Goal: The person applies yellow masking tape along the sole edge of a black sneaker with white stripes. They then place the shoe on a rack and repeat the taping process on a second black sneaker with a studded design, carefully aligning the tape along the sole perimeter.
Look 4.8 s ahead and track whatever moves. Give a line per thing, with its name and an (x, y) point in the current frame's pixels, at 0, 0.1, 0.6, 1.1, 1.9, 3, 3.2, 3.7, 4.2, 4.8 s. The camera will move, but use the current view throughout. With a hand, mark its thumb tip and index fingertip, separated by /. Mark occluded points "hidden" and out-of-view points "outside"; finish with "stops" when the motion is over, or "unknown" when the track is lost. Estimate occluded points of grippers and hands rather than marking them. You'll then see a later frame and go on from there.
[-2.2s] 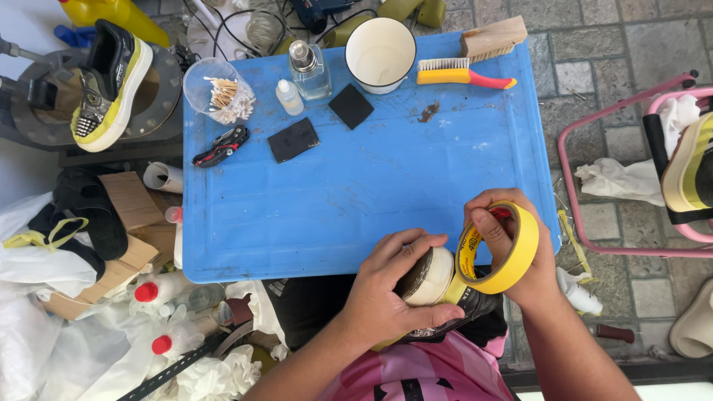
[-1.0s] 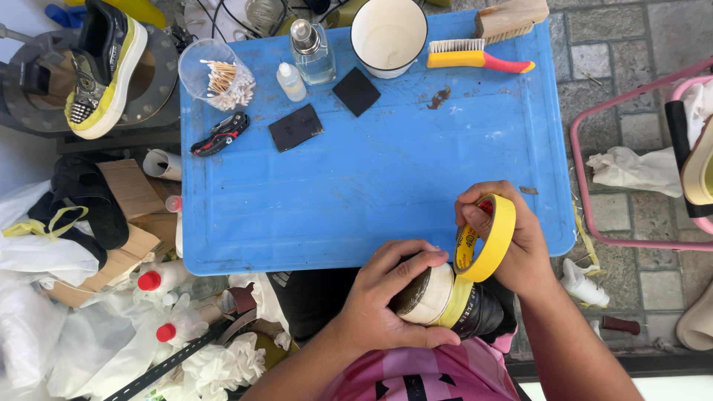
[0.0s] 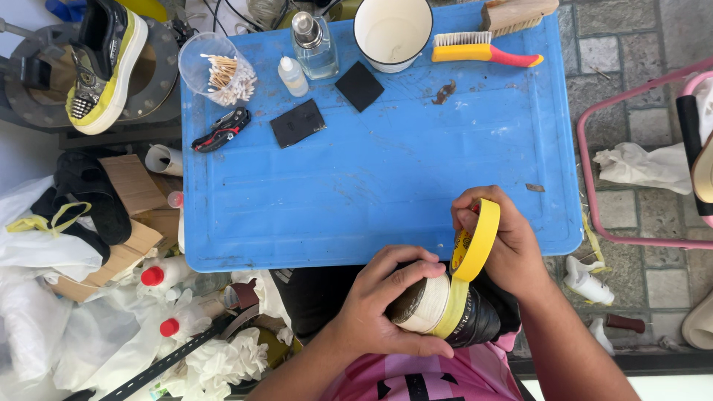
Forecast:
yellow masking tape roll: (476, 239) (476, 238) (454, 241) (364, 138) (352, 267) (502, 241) (508, 235) (521, 218) (520, 209) (523, 210)
black sneaker with white sole edge and lettering: (446, 306) (444, 305) (422, 307) (347, 229) (396, 176) (478, 131) (483, 128) (485, 118) (486, 112) (484, 112)
left hand: (453, 354)/(437, 268) (451, 347)/(436, 269) (415, 305)/(407, 269) (264, 204)/(312, 170) (322, 235)/(350, 199) (457, 239)/(467, 186) (463, 233)/(476, 175) (467, 232)/(480, 160) (490, 230)/(461, 156) (471, 210)/(439, 158)
right hand: (465, 215)/(460, 206) (465, 215)/(459, 205) (449, 220)/(443, 209) (421, 173)/(403, 164) (371, 249)/(366, 229) (504, 205)/(528, 196) (510, 198)/(540, 191) (527, 177)/(552, 169) (530, 165)/(550, 156) (535, 170)/(560, 165)

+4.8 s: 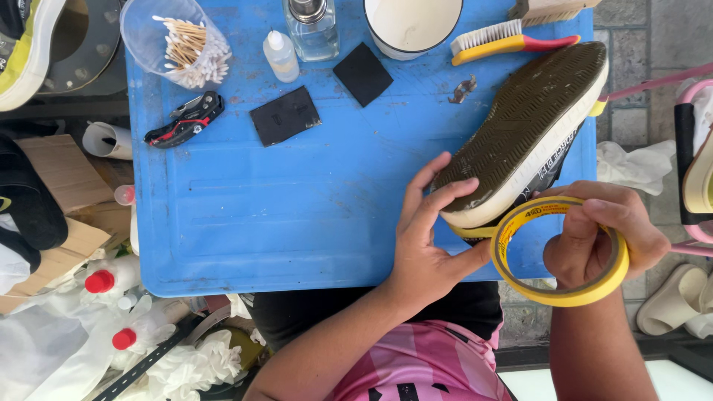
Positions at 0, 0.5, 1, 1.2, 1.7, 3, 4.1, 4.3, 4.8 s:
yellow masking tape roll: (559, 251) (564, 234) (575, 229) (572, 229) (554, 248) (601, 236) (583, 231) (586, 233) (575, 227)
left hand: (499, 244)/(470, 185) (481, 232)/(472, 174) (469, 230)/(465, 174) (468, 227)/(463, 177) (511, 244)/(464, 170) (489, 231)/(486, 184) (467, 226)/(476, 184) (471, 227)/(477, 186) (485, 233)/(469, 184)
right hand: (579, 208)/(609, 206) (586, 193)/(612, 193) (590, 185)/(616, 187) (589, 185)/(615, 187) (575, 211)/(603, 209) (625, 189)/(640, 195) (606, 193)/(628, 196) (611, 196)/(629, 200) (601, 193)/(623, 195)

